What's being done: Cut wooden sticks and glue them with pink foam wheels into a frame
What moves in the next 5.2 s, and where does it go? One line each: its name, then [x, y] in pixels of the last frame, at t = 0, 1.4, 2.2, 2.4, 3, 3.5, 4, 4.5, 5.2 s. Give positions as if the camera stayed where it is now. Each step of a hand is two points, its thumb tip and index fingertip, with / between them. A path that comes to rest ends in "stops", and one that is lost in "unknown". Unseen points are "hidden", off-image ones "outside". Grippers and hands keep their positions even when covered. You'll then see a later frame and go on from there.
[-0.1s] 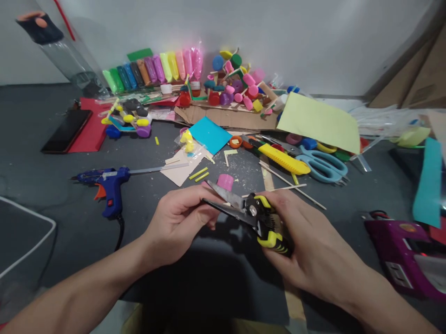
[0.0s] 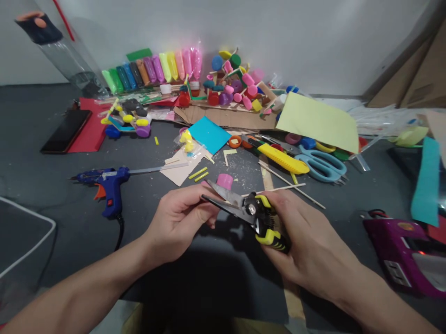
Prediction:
black and yellow snips: [256, 213] [263, 216] [264, 218] [265, 214] [261, 223] stops
short wooden stick: [221, 201] [226, 205] [227, 208] [224, 204] [227, 214] [227, 215] [225, 208] [227, 210] [224, 204]
left hand: [215, 203]/[221, 218] [228, 204]/[228, 215] [227, 205]/[234, 220] [223, 202]/[230, 213] [226, 209]/[234, 225] [228, 207]/[232, 233] [223, 206]/[227, 212] [228, 211]/[228, 211] [226, 204]/[218, 210]
right hand: [264, 230]/[255, 203] [275, 231]/[266, 215] [272, 232]/[263, 220] [267, 229]/[259, 211] [263, 238]/[252, 217] [272, 233]/[263, 221] [267, 235]/[256, 212] [274, 233]/[265, 222] [268, 233]/[260, 218]

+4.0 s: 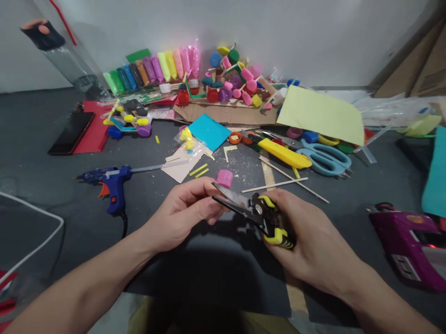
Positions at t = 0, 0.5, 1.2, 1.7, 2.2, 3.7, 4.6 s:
black and yellow snips: [262, 213] [263, 214] [260, 214] [271, 205] [270, 203] [264, 211] [262, 212]
short wooden stick: [223, 201] [224, 203] [221, 197] [220, 196] [215, 192] [223, 196] [226, 194]
left hand: [220, 199]/[224, 205] [225, 203]/[225, 203] [224, 197]/[215, 203] [225, 198]/[226, 199] [213, 187]/[210, 188] [223, 196]/[221, 198] [223, 197]/[219, 199]
right hand: [267, 229]/[255, 206] [274, 226]/[265, 216] [268, 227]/[260, 212] [265, 217]/[264, 204] [265, 219]/[264, 201] [267, 226]/[259, 210] [266, 225]/[261, 208]

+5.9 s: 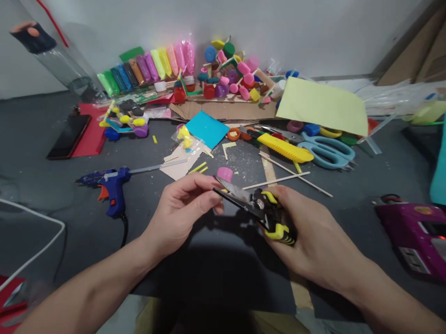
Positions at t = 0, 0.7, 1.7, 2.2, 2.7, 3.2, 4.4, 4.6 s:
black and yellow snips: [264, 209] [263, 211] [263, 211] [265, 209] [265, 209] [263, 208] [267, 211] [276, 199]
left hand: [221, 193]/[217, 191] [219, 197]/[225, 201] [220, 192]/[222, 201] [218, 189]/[220, 195] [223, 191]/[220, 202] [224, 190]/[223, 196] [223, 192]/[221, 198] [220, 189]/[226, 190]
right hand: [268, 224]/[258, 204] [267, 223]/[258, 210] [274, 225]/[266, 212] [265, 222]/[258, 206] [274, 224]/[268, 218] [266, 223]/[261, 212] [273, 224]/[267, 220] [268, 214]/[266, 203]

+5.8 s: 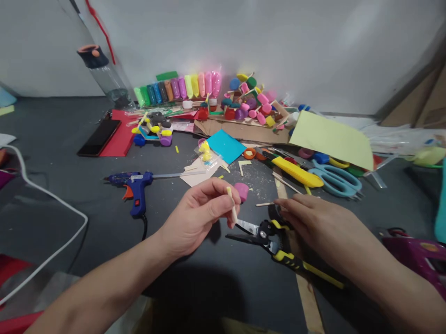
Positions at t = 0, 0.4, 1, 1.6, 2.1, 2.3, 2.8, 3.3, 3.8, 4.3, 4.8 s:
black and yellow snips: [269, 238] [269, 238] [269, 238] [269, 238] [269, 238] [269, 238] [269, 238] [272, 235] [272, 205] [271, 209] [273, 208]
short wooden stick: [232, 205] [228, 197] [238, 214] [238, 217] [235, 209] [233, 202] [212, 193] [215, 194] hidden hidden hidden
long wooden stick: [282, 202] [274, 201] [255, 189] [247, 190] [253, 202] [259, 197] [224, 205] [225, 194] [230, 192] [238, 197] [240, 196]
left hand: [238, 194]/[234, 206] [237, 192]/[233, 200] [253, 208]/[242, 223] [255, 213]/[245, 229] [248, 201]/[245, 220] [242, 204]/[255, 201] [222, 193]/[238, 201] [221, 198]/[234, 199] [228, 194]/[233, 201] [233, 199]/[236, 211] [236, 195]/[237, 212]
right hand: [284, 210]/[278, 212] [274, 203]/[279, 213] [257, 213]/[245, 205] [253, 212]/[240, 208] [258, 204]/[251, 204] [264, 209]/[265, 218] [264, 236]/[265, 217] [304, 249]/[282, 221] [272, 224]/[261, 196] [273, 234]/[261, 206] [276, 228]/[267, 206]

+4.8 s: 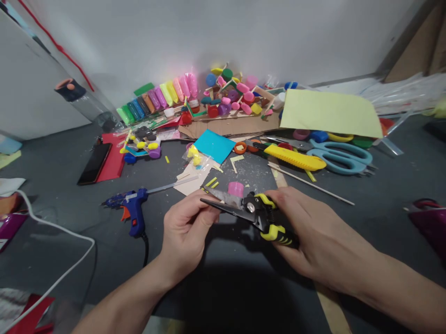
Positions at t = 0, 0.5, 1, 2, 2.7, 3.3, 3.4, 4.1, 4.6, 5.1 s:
black and yellow snips: [255, 211] [258, 207] [259, 211] [264, 216] stops
short wooden stick: hidden [216, 200] [215, 201] [213, 203] [209, 206] [203, 212] [205, 213] [205, 209] [207, 211] [205, 208]
long wooden stick: [220, 202] [222, 203] [221, 203] hidden hidden hidden hidden hidden [222, 212] [219, 208]
right hand: [273, 227]/[260, 204] [280, 224]/[266, 208] [273, 228]/[261, 211] [279, 232]/[266, 216] [278, 232]/[268, 218] [274, 235]/[263, 220] [277, 233]/[266, 219] [281, 234]/[269, 219] [283, 231]/[277, 224] [277, 235]/[268, 221]

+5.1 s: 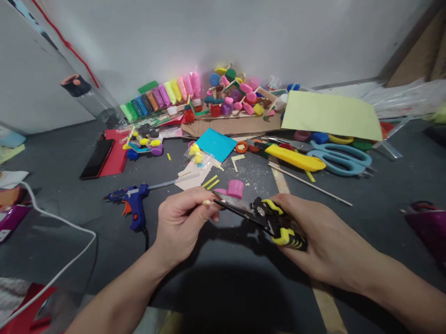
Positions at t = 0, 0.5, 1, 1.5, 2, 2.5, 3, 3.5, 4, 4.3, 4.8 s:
black and yellow snips: [265, 215] [273, 195] [270, 188] stops
short wooden stick: [206, 202] [204, 201] [207, 195] [225, 209] [244, 222] [245, 219] [242, 220] [242, 225] [249, 238] [259, 256] [257, 252]
long wooden stick: [220, 203] [218, 199] [213, 194] [219, 208] [225, 221] [200, 210] [221, 198] [225, 202] [233, 201] [250, 214] [269, 206]
left hand: [219, 198]/[221, 215] [215, 200]/[227, 196] [214, 196]/[237, 198] [250, 237]/[254, 255] [236, 225]/[242, 200] [255, 218]/[266, 218] [254, 216]/[251, 227] [259, 222]/[246, 234] [262, 242]/[249, 254] [269, 261]/[262, 273] [272, 251]/[267, 263]
right hand: [276, 232]/[267, 218] [275, 216]/[273, 206] [272, 209]/[292, 194] [258, 243]/[246, 238] [265, 223]/[259, 229] [255, 226]/[259, 228] [248, 234]/[256, 242] [246, 239]/[254, 250] [248, 235]/[246, 231] [242, 248]/[255, 241] [250, 240]/[263, 236]

